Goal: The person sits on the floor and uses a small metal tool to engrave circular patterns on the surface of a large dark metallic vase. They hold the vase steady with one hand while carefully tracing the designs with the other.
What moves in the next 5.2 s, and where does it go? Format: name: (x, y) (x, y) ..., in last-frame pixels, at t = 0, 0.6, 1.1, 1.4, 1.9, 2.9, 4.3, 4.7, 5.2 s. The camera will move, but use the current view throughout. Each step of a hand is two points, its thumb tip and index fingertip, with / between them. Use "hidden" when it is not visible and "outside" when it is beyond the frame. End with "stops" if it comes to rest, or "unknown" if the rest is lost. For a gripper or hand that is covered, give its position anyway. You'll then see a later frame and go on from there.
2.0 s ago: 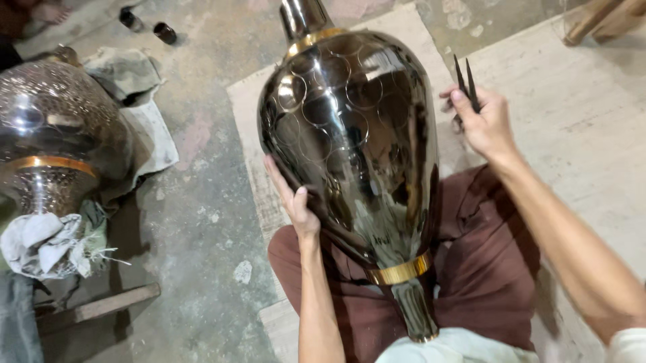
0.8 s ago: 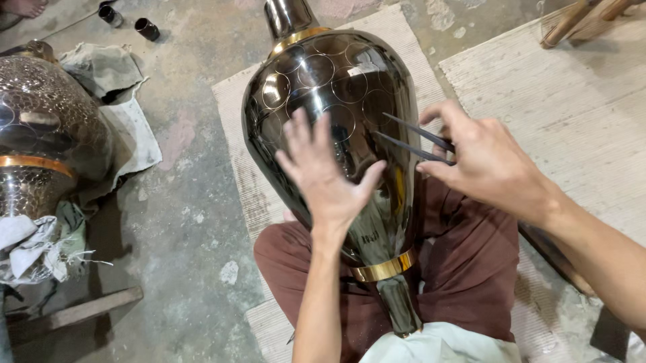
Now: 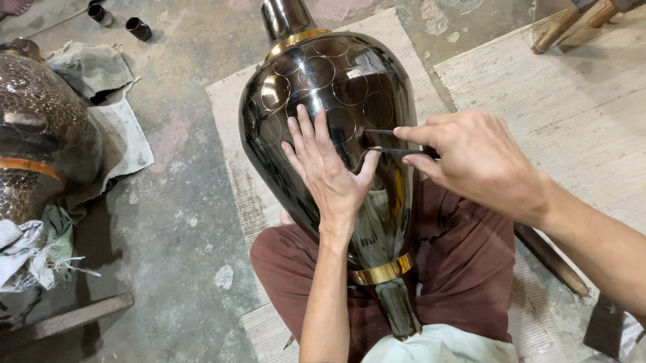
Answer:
black metal divider compass: (409, 143) (400, 139) (384, 138) (400, 124) hidden hidden (415, 68) (411, 70) (428, 128)
left hand: (378, 151)/(316, 109) (376, 148)/(316, 108) (373, 147)/(319, 108) (376, 154)/(320, 108) (393, 161)/(359, 111) (346, 163)/(319, 86) (270, 172)/(231, 144) (257, 178)/(271, 163) (373, 188)/(319, 157)
right hand: (409, 159)/(401, 131) (407, 147)/(392, 126) (392, 138)/(365, 130) (403, 124)/(387, 115) (406, 141)/(428, 142) (382, 174)/(378, 160) (401, 60)/(396, 66) (406, 74)/(406, 82) (430, 146)/(427, 112)

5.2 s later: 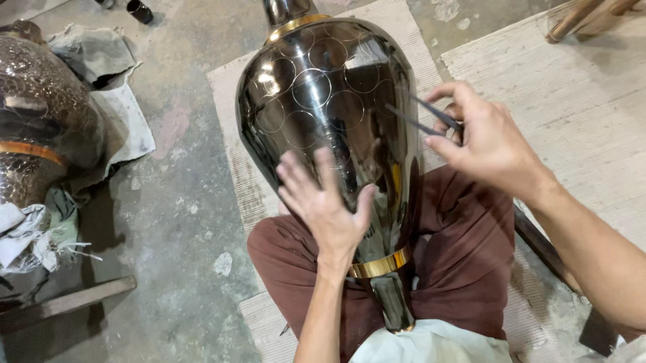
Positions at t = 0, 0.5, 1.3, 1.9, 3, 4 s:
black metal divider compass: (432, 119) (423, 130) (421, 134) (407, 129) (395, 136) (377, 124)
left hand: (373, 180)/(318, 148) (391, 170)/(388, 133) (389, 172)/(386, 137) (390, 170)/(386, 137) (396, 172)/(380, 143) (346, 159)/(328, 78)
right hand: (434, 138)/(432, 103) (422, 144)/(410, 119) (418, 146)/(409, 118) (419, 130)/(393, 113) (414, 136)/(435, 151) (399, 137)/(393, 145)

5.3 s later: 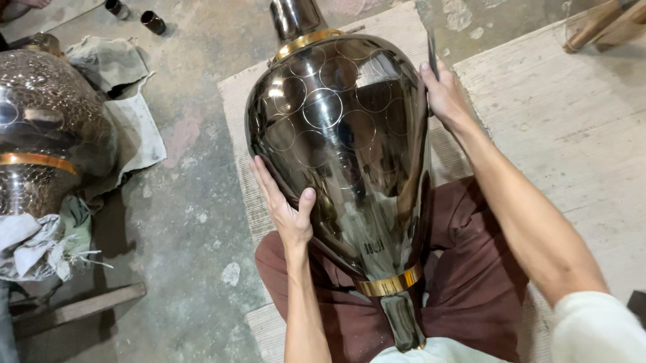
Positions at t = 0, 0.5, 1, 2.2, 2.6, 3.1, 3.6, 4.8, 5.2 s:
black metal divider compass: (433, 58) (406, 58) (428, 144) (424, 151) (423, 150) (392, 144) (396, 146) (385, 142) (421, 128)
left hand: (313, 190)/(255, 159) (279, 198)/(253, 164) (378, 173)/(295, 133) (394, 155)/(306, 116) (393, 155)/(308, 116) (393, 155)/(310, 115) (394, 154)/(311, 114) (394, 173)/(314, 121) (386, 177)/(323, 118)
right hand: (419, 55)/(419, 62) (397, 66)/(410, 68) (427, 163)/(428, 128) (423, 169)/(420, 137) (423, 167)/(421, 136) (433, 142)/(394, 128) (430, 146)/(399, 130) (412, 146)/(385, 134) (437, 131)/(395, 123)

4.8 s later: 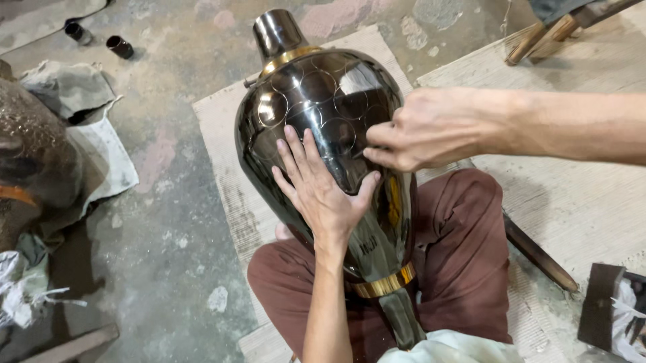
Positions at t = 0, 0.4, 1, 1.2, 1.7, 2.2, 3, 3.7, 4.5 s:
black metal divider compass: (367, 147) (398, 133) (419, 151) (401, 146) (369, 143) (390, 159) (431, 107) (403, 123) (408, 156)
left hand: (377, 177)/(300, 131) (370, 180)/(310, 128) (398, 165)/(372, 128) (386, 147)/(386, 141) (377, 174)/(328, 97) (379, 182)/(329, 105) (277, 192)/(234, 172) (252, 201)/(241, 172) (375, 163)/(297, 124)
right hand: (392, 150)/(366, 140) (413, 134)/(374, 130) (390, 141)/(416, 160) (389, 140)/(404, 147) (379, 151)/(380, 155) (413, 159)/(383, 157) (427, 120)/(419, 111) (404, 124)/(396, 129) (410, 172)/(403, 142)

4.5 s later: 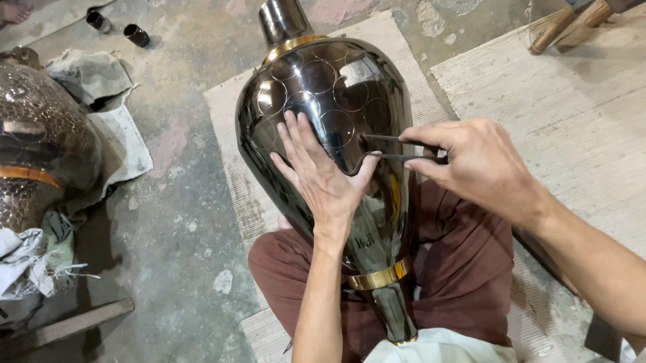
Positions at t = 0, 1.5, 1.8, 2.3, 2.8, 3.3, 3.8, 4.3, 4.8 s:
black metal divider compass: (409, 149) (375, 132) (393, 125) (405, 145) (400, 134) (384, 155) (402, 114) (415, 83) (415, 77)
left hand: (378, 155)/(296, 115) (375, 151)/(305, 112) (390, 157)/(312, 105) (399, 158)/(375, 123) (377, 152)/(341, 94) (354, 170)/(322, 96) (351, 171)/(283, 121) (295, 187)/(239, 162) (274, 196)/(245, 169)
right hand: (410, 166)/(403, 135) (390, 137)/(360, 126) (395, 133)/(398, 119) (395, 131)/(421, 148) (387, 118)/(387, 125) (411, 162)/(387, 152) (408, 133)/(403, 133) (409, 88)/(411, 90) (403, 79)/(407, 83)

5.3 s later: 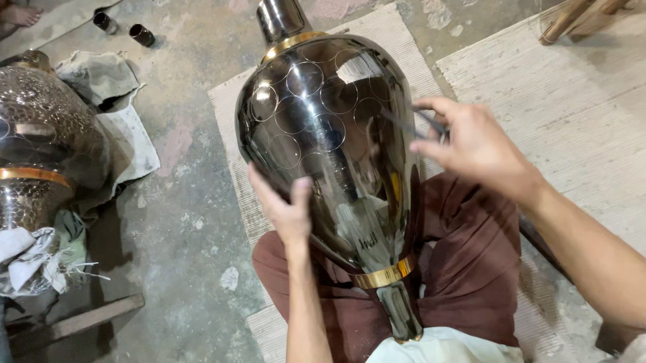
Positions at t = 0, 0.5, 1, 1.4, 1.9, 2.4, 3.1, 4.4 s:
black metal divider compass: (422, 125) (403, 151) (403, 147) (376, 136) (374, 139) (391, 144) (375, 135) (407, 146)
left hand: (306, 178)/(251, 163) (380, 153)/(298, 112) stops
right hand: (419, 142)/(419, 116) (403, 167)/(399, 136) (403, 163)/(402, 134) (387, 146)/(386, 137) (395, 137)/(392, 131) (398, 157)/(393, 136) (389, 142)/(387, 131) (389, 132)/(425, 147)

